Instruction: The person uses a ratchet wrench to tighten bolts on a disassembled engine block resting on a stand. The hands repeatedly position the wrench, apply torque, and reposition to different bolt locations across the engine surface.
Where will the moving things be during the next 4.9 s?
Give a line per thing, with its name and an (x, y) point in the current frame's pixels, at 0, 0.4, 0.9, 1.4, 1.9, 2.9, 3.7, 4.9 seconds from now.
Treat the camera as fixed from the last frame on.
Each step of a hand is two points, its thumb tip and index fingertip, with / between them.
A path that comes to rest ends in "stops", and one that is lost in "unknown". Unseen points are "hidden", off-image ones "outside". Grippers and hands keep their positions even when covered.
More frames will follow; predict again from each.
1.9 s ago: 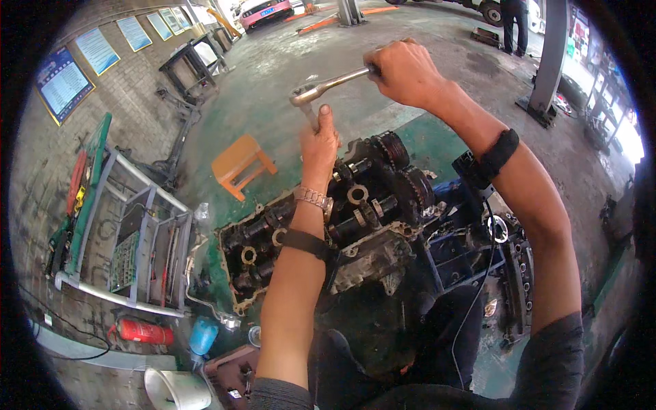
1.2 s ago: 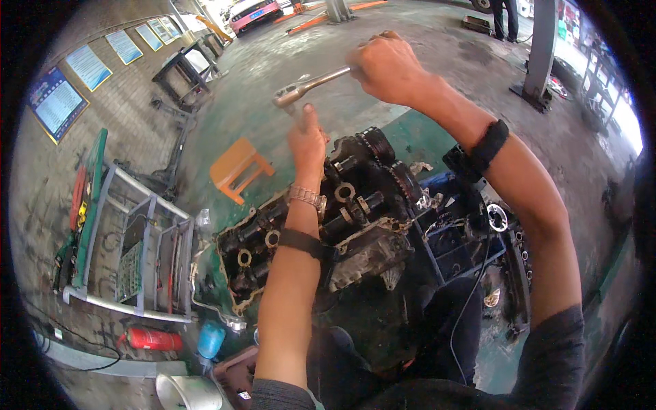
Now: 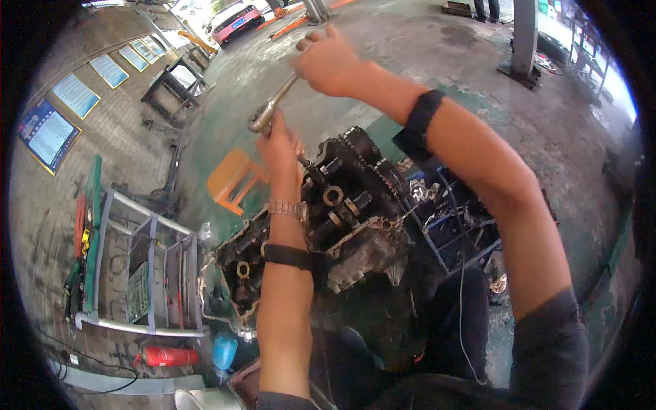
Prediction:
ratchet wrench with extension bar: (276, 99) (255, 115) (294, 102) (302, 143) (328, 113) (310, 91) (313, 132) (282, 102)
left hand: (273, 108)/(282, 134) (268, 110)/(283, 138) (288, 116)/(293, 129) (307, 116)/(312, 130) (311, 116)/(314, 128) (308, 112)/(317, 125) (310, 117)/(313, 133) (289, 118)/(296, 139)
right hand: (312, 73)/(300, 64) (258, 98)/(248, 87) (333, 87)/(333, 75) (332, 254)/(303, 200) (400, 143)/(365, 112) (319, 76)/(318, 63) (358, 211)/(322, 157) (318, 94)/(313, 78)

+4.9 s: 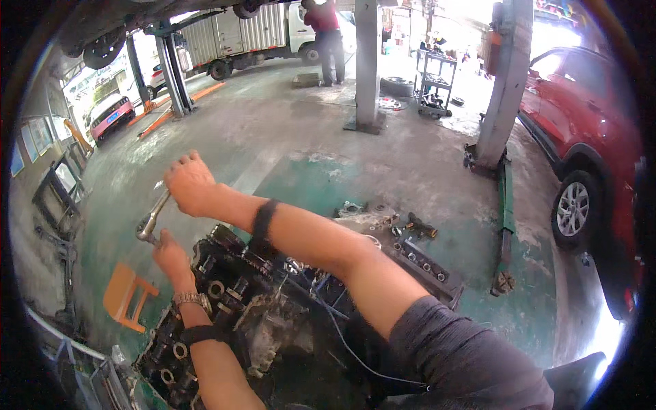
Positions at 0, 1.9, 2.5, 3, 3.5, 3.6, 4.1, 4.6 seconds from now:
ratchet wrench with extension bar: (156, 211) (187, 202) (185, 229) (177, 195) (160, 208) (165, 205) (193, 228) (196, 234)
left hand: (163, 227)/(173, 245) (181, 220)/(189, 237) (173, 221)/(179, 229) (170, 211)/(180, 229) (166, 216)/(178, 237) (168, 216)/(179, 235) (185, 222)/(188, 229) (189, 222)/(192, 229)
right hand: (183, 200)/(178, 186) (222, 213)/(213, 188) (243, 266)/(214, 234) (204, 170)/(186, 162) (158, 192)/(148, 181) (166, 187)/(160, 177) (246, 280)/(220, 235) (250, 292)/(213, 255)

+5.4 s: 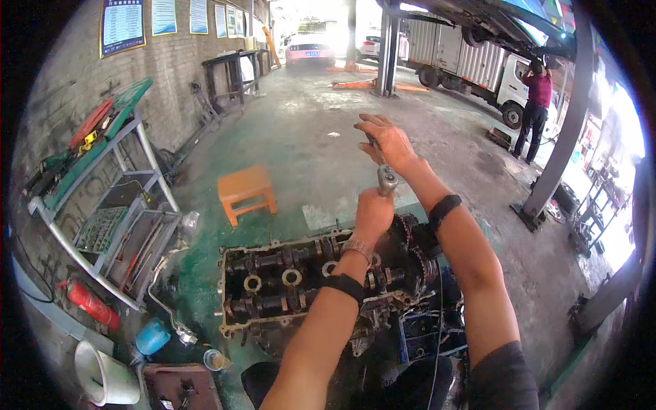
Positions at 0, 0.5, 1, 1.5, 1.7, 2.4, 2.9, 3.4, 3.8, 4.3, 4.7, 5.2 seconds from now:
ratchet wrench with extension bar: (384, 172) (400, 172) (385, 204) (411, 177) (401, 169) (383, 163) (397, 195) (392, 203) (397, 185) (382, 168) (386, 168) (401, 171)
left hand: (391, 187)/(385, 200) (385, 182)/(378, 195) (381, 194)/(377, 203) (392, 186)/(385, 194) (395, 186)/(388, 198) (382, 184)/(380, 201) (383, 190)/(377, 200) (380, 188)/(377, 200) (378, 185)/(375, 203) (384, 182)/(379, 203) (383, 190)/(381, 199) (381, 188)/(381, 198)
right hand: (366, 145)/(362, 127) (422, 174)/(431, 164) (393, 294)/(403, 238) (452, 190)/(440, 172) (412, 156)/(406, 140) (388, 149)/(392, 140) (422, 263)/(431, 222) (424, 262)/(422, 232) (448, 212)/(434, 191) (366, 145)/(367, 135) (385, 149)/(394, 148) (424, 170)/(429, 170)

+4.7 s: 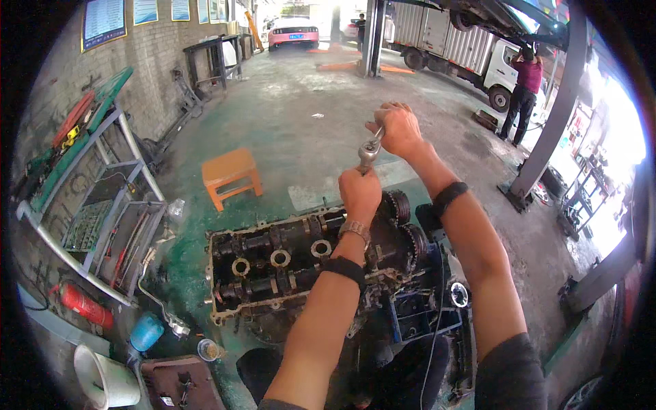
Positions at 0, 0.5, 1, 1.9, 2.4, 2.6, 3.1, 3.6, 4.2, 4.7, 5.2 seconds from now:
ratchet wrench with extension bar: (373, 145) (388, 147) (400, 153) (396, 150) (368, 143) (372, 142) (370, 142) (369, 140) (367, 140) (369, 143) (362, 144)
right hand: (371, 125)/(380, 125) (413, 147)/(418, 146) (422, 163)/(434, 159) (416, 152)/(418, 143) (340, 125)/(339, 108) (346, 125)/(356, 116) (342, 119)/(359, 122) (346, 119)/(358, 122) (349, 120)/(363, 121) (349, 133)/(358, 122) (342, 130)/(353, 127)

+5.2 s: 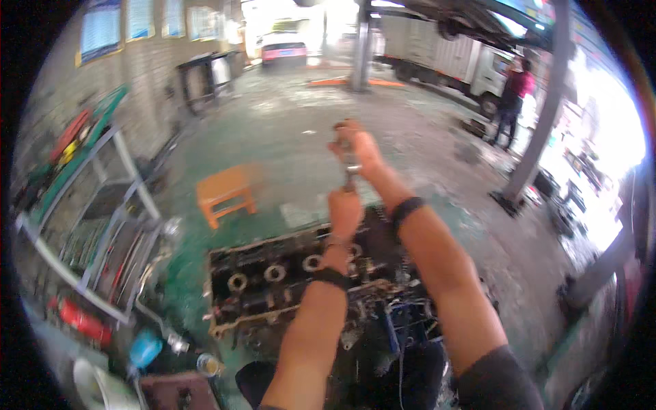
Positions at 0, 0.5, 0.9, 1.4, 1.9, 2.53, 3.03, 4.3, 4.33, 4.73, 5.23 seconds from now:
ratchet wrench with extension bar: (351, 161) (337, 160) (336, 160) (337, 158) (337, 157) (335, 156) (338, 155) (347, 156) stops
left hand: (354, 185)/(351, 195) (346, 178)/(345, 200) (346, 179)/(345, 201) (349, 179)/(347, 203) (349, 178)/(346, 202) (347, 179)/(345, 201) (349, 178)/(349, 198) (355, 180)/(350, 201) (355, 180)/(350, 201) (353, 181)/(350, 202) (356, 167)/(351, 190)

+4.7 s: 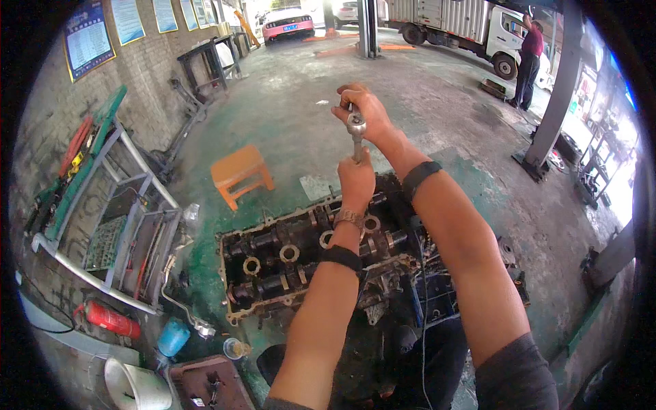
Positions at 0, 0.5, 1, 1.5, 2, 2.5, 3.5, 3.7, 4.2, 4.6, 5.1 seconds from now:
ratchet wrench with extension bar: (356, 122) (353, 122) (357, 119) (354, 118) (353, 114) (435, 276) (388, 303) (387, 302) (386, 304) (383, 308) (386, 310)
left hand: (367, 148)/(365, 170) (368, 133)/(365, 157) (366, 131)/(367, 159) (364, 132)/(365, 159) (364, 125)/(361, 157) (416, 303)/(418, 302) (378, 315)/(373, 326) (378, 315)/(369, 330) (382, 317)/(373, 330) stops
right hand: (335, 111)/(347, 107) (335, 114)/(347, 110) (332, 107)/(345, 103) (333, 101)/(347, 102) (338, 86)/(342, 77) (430, 242)/(450, 237) (410, 301)/(413, 290) (407, 301)/(411, 290) (403, 303)/(409, 294) (401, 306)/(407, 296) (400, 307)/(403, 297)

